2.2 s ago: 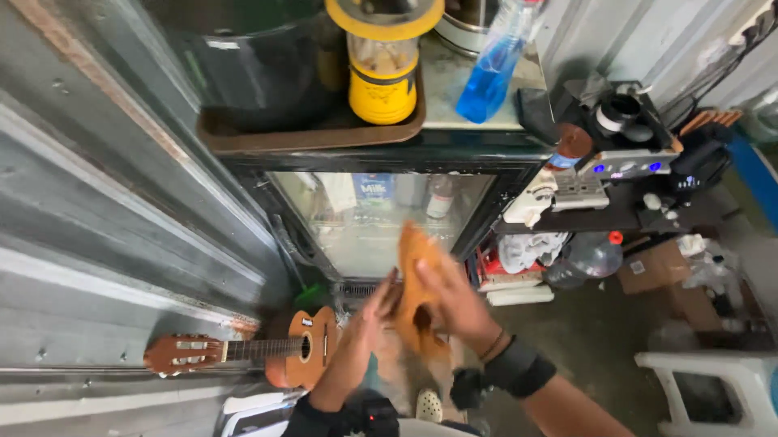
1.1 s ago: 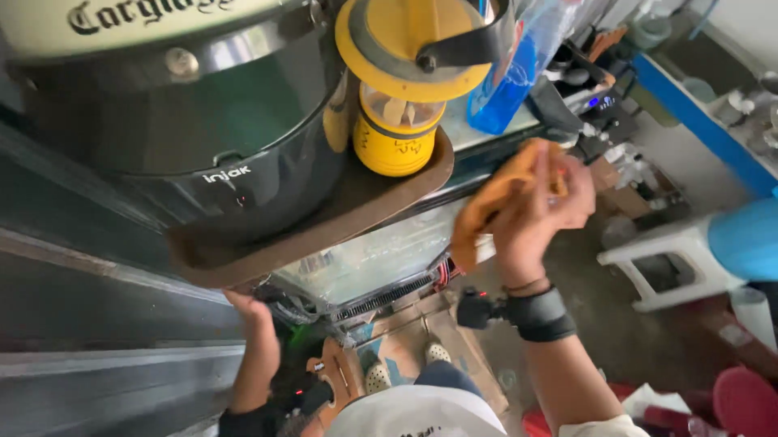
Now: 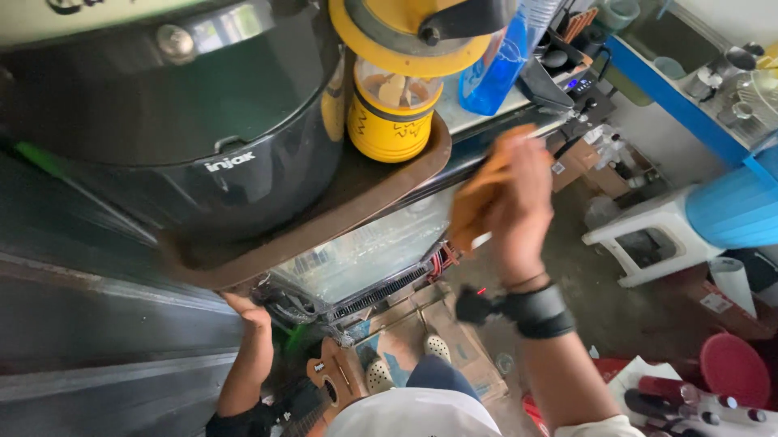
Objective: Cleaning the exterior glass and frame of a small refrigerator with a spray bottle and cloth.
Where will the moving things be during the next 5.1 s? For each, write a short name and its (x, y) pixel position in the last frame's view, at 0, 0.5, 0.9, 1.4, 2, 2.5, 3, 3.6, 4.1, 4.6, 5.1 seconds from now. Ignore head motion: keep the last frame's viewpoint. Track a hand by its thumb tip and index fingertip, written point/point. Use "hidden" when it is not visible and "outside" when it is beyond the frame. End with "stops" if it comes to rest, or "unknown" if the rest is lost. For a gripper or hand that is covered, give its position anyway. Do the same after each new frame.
orange cleaning cloth: (483, 192) (481, 176) (341, 254) (353, 247) (491, 208) (505, 187) (467, 209) (483, 195) (467, 215) (490, 201) (482, 154)
left hand: (245, 315)/(211, 273) (241, 307)/(224, 258) (218, 332)/(233, 276) (198, 336)/(239, 277) (221, 327)/(235, 274) (195, 328)/(230, 269) (191, 332)/(225, 276) (196, 328)/(229, 268) (202, 333)/(227, 271) (204, 337)/(226, 280) (222, 336)/(224, 291)
right hand: (498, 183)/(499, 149) (507, 169)/(511, 127) (322, 282)/(288, 263) (321, 289)/(292, 267) (507, 204)/(512, 175) (513, 194)/(531, 150) (475, 202)/(498, 175) (493, 199)/(509, 161) (482, 207)/(497, 176) (509, 183)/(540, 147) (470, 173)/(468, 148)

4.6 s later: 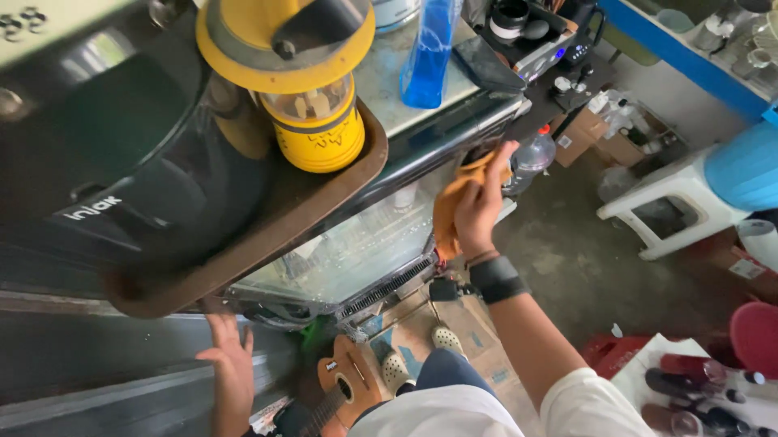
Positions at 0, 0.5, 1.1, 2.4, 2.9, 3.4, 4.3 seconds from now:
orange cleaning cloth: (459, 200) (429, 160) (494, 146) (437, 218) (436, 223) (440, 240) hidden
left hand: (195, 358)/(207, 304) (206, 358)/(212, 311) (285, 314)/(234, 320) unknown
right hand: (479, 180)/(505, 140) (420, 181)/(412, 156) (469, 164)/(502, 126) (442, 199)/(448, 190) (441, 206)/(446, 199) (434, 242)/(446, 230) unknown

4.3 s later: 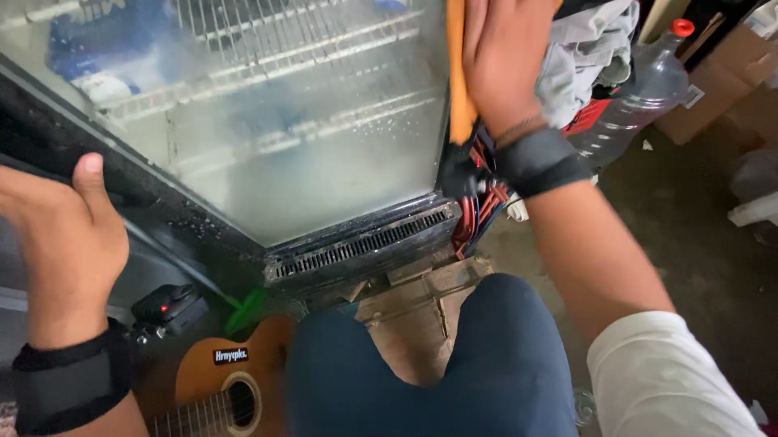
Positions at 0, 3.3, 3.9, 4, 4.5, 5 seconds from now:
orange cleaning cloth: hidden outside (229, 132) (234, 18) (276, 131) outside
left hand: (98, 182)/(5, 160) (80, 169)/outside (64, 171)/outside (68, 172)/outside (64, 173)/outside (65, 168)/outside

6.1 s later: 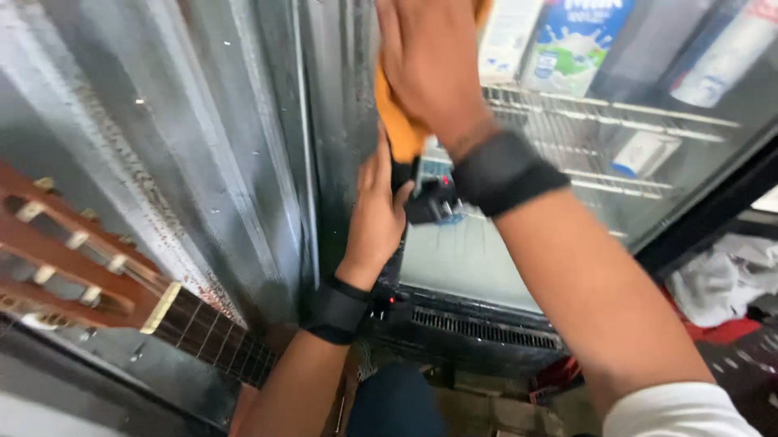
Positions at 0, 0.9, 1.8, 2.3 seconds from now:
orange cleaning cloth: (399, 97) hidden (427, 197) hidden
left hand: (401, 188)/(380, 129) (352, 271)/(341, 245) (361, 324)/(348, 295) (352, 334)/(338, 305)

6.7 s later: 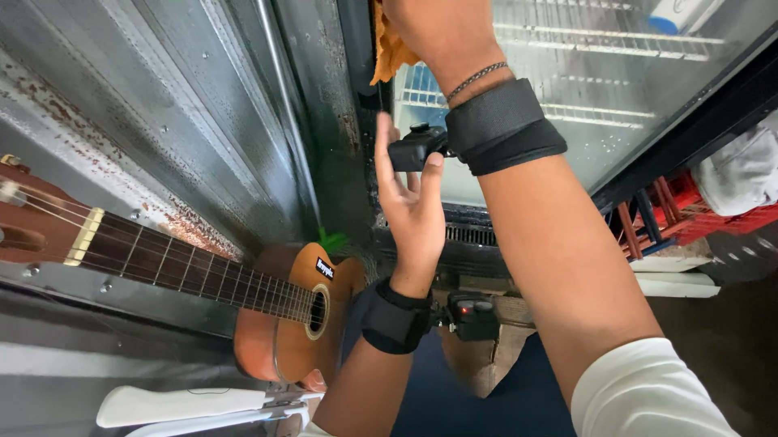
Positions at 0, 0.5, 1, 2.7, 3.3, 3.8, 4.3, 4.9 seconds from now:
orange cleaning cloth: hidden hidden hidden hidden (607, 147) (505, 196) (476, 261) (397, 227)
left hand: (438, 160)/(386, 121) (429, 161)/(434, 152) (455, 210)/(451, 181) (392, 234)/(403, 227) (386, 239)/(397, 231) (398, 238)/(410, 230) (426, 243)/(439, 239) (360, 210)/(356, 196)

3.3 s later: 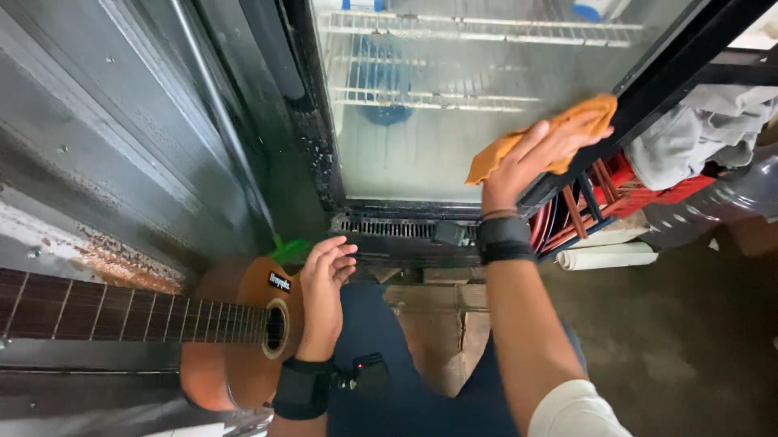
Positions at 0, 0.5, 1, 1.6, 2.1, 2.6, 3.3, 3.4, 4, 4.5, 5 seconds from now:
orange cleaning cloth: (541, 140) (453, 193) (430, 263) (343, 238) (274, 104) (305, 161) (312, 169) (302, 147) (329, 112) (285, 76) (318, 172)
left hand: (333, 252)/(345, 242) (346, 249)/(358, 239) (378, 250)/(392, 243) (301, 226)/(296, 210) (319, 120)/(274, 105) (332, 165)/(291, 153) (347, 173)/(319, 158) (350, 152)/(325, 139) (376, 125)/(354, 108) (365, 28)/(342, 40) (355, 170)/(333, 168)
right hand: (538, 124)/(585, 114) (464, 179)/(444, 179) (432, 246)/(409, 242) (456, 236)/(425, 237) (506, 245)/(476, 237) (511, 249)/(482, 241) (499, 249)/(471, 242) (499, 249)/(471, 242) (507, 253)/(479, 245) (511, 253)/(482, 244) (516, 253)/(487, 245)

